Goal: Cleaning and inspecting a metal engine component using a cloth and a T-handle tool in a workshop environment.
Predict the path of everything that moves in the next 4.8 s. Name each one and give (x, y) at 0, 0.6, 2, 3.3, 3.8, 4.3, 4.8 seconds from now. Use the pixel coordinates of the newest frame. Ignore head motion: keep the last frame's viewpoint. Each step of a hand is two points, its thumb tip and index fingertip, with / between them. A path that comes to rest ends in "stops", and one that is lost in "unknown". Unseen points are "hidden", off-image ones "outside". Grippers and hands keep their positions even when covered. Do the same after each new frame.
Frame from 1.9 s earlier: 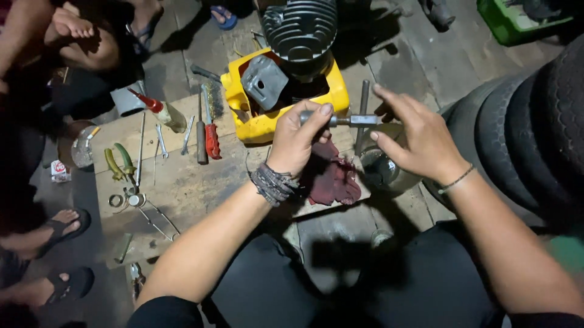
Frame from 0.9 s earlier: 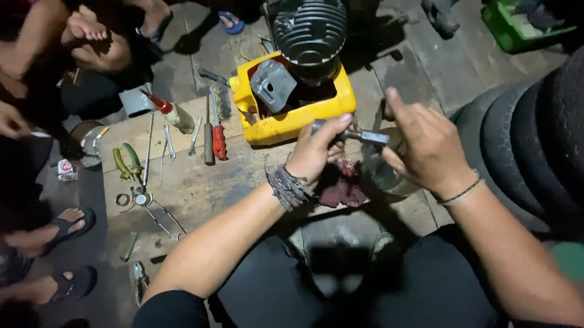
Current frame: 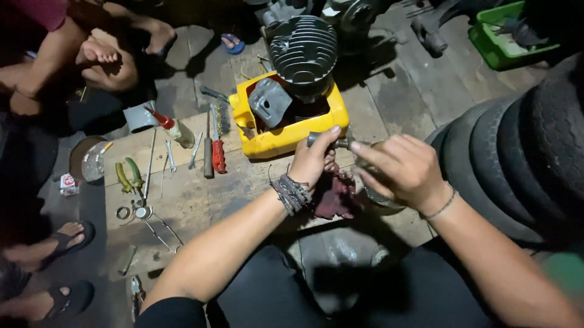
metal T-handle puller tool: (345, 144) (387, 128) (363, 124) (364, 131) (366, 138) stops
left hand: (337, 125)/(334, 149) (380, 108)/(373, 137) (355, 112)/(358, 120) (363, 109)/(357, 133) (364, 123)/(355, 139) (361, 119)/(356, 137) (365, 124)/(361, 142)
right hand: (358, 170)/(351, 146) (475, 120)/(491, 86) (377, 170)/(358, 148) (388, 192)/(360, 167) (413, 160)/(383, 120) (402, 185)/(367, 168) (394, 180)/(373, 175)

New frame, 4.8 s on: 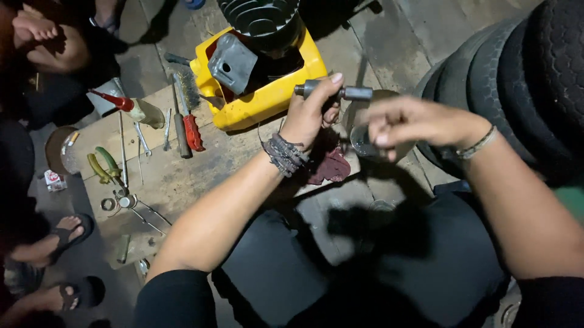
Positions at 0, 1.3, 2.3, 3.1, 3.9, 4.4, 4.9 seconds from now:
metal T-handle puller tool: (341, 92) (337, 93) (338, 96) (317, 74) (336, 95) (337, 92) (335, 90)
left hand: (339, 78)/(336, 99) (341, 71)/(335, 102) (337, 77)/(335, 96) (307, 56)/(282, 80) (331, 73)/(327, 100) (331, 73)/(330, 103) (328, 70)/(325, 95)
right hand: (376, 140)/(355, 136) (371, 104)/(372, 52) (364, 104)/(380, 41) (357, 166)/(336, 149) (395, 73)/(354, 66) (407, 74)/(385, 48) (379, 94)/(363, 96)

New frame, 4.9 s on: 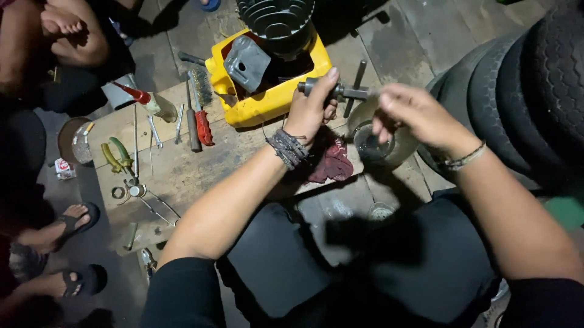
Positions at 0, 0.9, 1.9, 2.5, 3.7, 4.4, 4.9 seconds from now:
metal T-handle puller tool: (343, 91) (345, 92) (318, 70) (346, 91) (328, 91) (350, 96) (328, 80)
left hand: (337, 72)/(333, 96) (338, 71)/(339, 101) (299, 51)/(311, 82) (341, 74)/(333, 103) (312, 66)/(317, 97) (339, 76)/(332, 104) (309, 55)/(318, 92)
right hand: (384, 97)/(368, 98) (369, 109)/(367, 111) (355, 148)/(350, 125) (383, 197)/(382, 209) (364, 122)/(365, 91) (426, 129)/(452, 81) (350, 160)/(360, 138)

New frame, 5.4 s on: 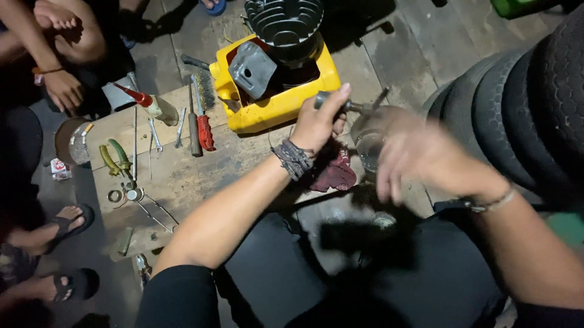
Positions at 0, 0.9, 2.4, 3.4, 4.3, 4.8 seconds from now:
metal T-handle puller tool: (358, 108) (355, 106) (356, 108) (332, 90) (351, 111) (354, 107)
left hand: (347, 87)/(343, 114) (341, 83)/(340, 115) (341, 86)/(341, 113) (306, 66)/(319, 89) (339, 88)/(333, 115) (337, 84)/(338, 111)
right hand: (375, 165)/(363, 141) (406, 106)/(398, 65) (421, 81)/(397, 103) (353, 166)/(353, 156) (411, 114)/(385, 96) (411, 100)/(394, 80)

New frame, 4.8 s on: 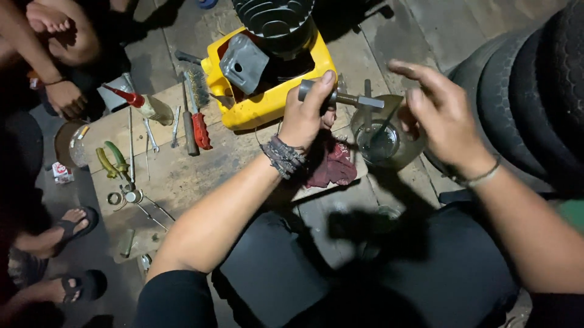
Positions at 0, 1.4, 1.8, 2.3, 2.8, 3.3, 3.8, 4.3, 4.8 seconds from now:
metal T-handle puller tool: (349, 99) (349, 95) (331, 85) (330, 109) (354, 101) (355, 91) (349, 106) (351, 106) (349, 101)
left hand: (330, 75)/(332, 105) (328, 67)/(329, 99) (304, 57)/(315, 93) (310, 75)/(321, 113) (336, 79)/(338, 102) (328, 68)/(332, 99) (329, 81)/(331, 107) (325, 79)/(334, 107) (325, 76)/(333, 106)
right hand: (409, 90)/(391, 68) (455, 103)/(381, 65) (358, 114)/(356, 106) (401, 84)/(351, 86) (461, 53)/(388, 58) (407, 114)/(357, 125) (412, 81)/(371, 120) (393, 102)/(362, 106) (372, 157)/(341, 138)

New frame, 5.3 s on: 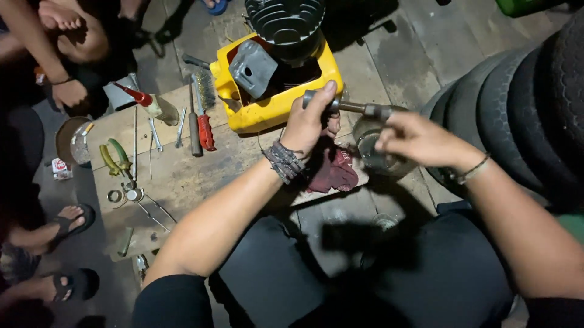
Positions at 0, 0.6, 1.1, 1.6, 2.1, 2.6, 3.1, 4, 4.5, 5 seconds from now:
metal T-handle puller tool: (354, 107) (353, 106) (352, 106) (356, 107) (359, 109) (363, 103) (400, 84) (340, 145) (299, 130) (261, 139)
left hand: (332, 83)/(332, 114) (325, 73)/(332, 109) (320, 71)/(330, 109) (330, 80)/(335, 117) (339, 80)/(340, 116) (325, 77)/(338, 110) (321, 109)/(322, 103) (299, 153)/(290, 139) (277, 164)/(272, 148) (222, 177)/(220, 165)
right hand: (384, 147)/(362, 124) (396, 141)/(382, 92) (385, 140)/(374, 95) (391, 134)/(379, 84) (379, 118)/(382, 112) (391, 105)/(388, 108) (439, 73)/(426, 109) (337, 128)/(366, 133) (295, 116)/(314, 110) (257, 139)/(276, 126)

